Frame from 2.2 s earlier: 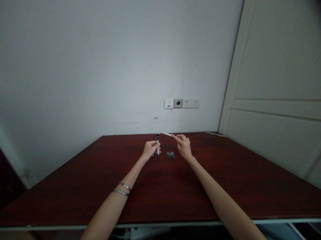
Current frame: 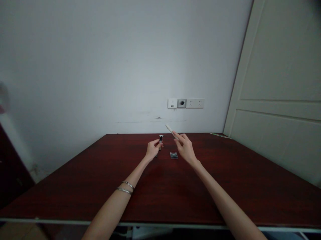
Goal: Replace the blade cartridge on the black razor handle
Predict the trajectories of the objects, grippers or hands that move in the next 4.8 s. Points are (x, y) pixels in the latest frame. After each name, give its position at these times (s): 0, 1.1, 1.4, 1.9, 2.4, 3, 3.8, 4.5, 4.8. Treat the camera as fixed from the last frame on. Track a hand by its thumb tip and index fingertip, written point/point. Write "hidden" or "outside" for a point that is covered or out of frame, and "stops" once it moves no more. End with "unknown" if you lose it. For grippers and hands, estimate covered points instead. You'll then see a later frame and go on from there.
white toothbrush: (175, 135) (170, 150) (168, 152) (169, 148) (167, 152) (169, 147) (168, 149) (170, 148) (170, 147)
right hand: (176, 139)/(173, 132) (168, 146)/(166, 152) (168, 147)/(166, 152) (167, 147)/(166, 152) (167, 146)/(166, 152) (168, 145)/(166, 151) (167, 147)/(165, 152) (170, 145)/(168, 146) (171, 145)/(168, 146)

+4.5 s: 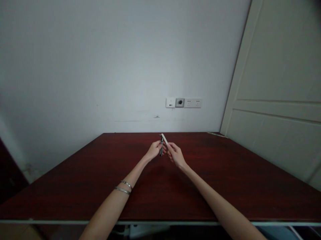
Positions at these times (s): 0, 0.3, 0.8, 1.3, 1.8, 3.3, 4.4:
white toothbrush: (168, 147) (168, 146) (169, 145) (173, 137) stops
right hand: (169, 144)/(166, 145) (169, 144)/(167, 145) (169, 145)/(165, 145) (174, 137)/(170, 133) (171, 140)/(167, 137) stops

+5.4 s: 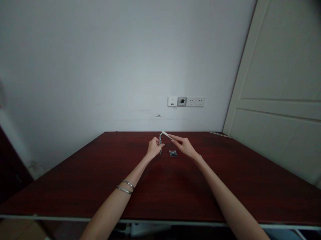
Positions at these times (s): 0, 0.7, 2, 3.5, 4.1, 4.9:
white toothbrush: (173, 139) (170, 137) (174, 140) (169, 152) stops
left hand: (164, 144)/(159, 144) (163, 144)/(163, 145) (166, 147)/(165, 149) (166, 144)/(165, 142) stops
right hand: (173, 141)/(169, 134) (169, 138)/(166, 134) (173, 140)/(170, 137) (168, 143)/(167, 150) stops

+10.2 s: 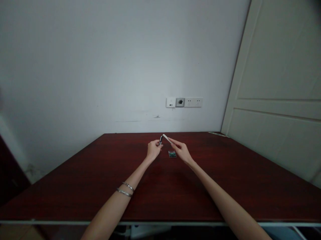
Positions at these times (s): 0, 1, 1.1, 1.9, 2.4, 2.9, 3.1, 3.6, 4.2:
white toothbrush: (173, 144) (177, 144) (177, 149) (172, 164) stops
teal razor blade cartridge: (172, 154) (172, 154) (172, 154) (172, 154) (172, 154) (172, 154) (172, 154) (172, 154) (168, 147)
left hand: (162, 145)/(163, 144) (160, 140)/(159, 139) (159, 139)/(158, 138) (162, 141)/(161, 140) (164, 144)/(164, 143) stops
right hand: (171, 143)/(168, 138) (176, 144)/(175, 146) (175, 148)/(174, 150) (170, 165)/(168, 164) (173, 148)/(171, 148) (173, 153)/(171, 154) (173, 154)/(171, 154) (173, 154)/(172, 154) (168, 146)/(168, 147)

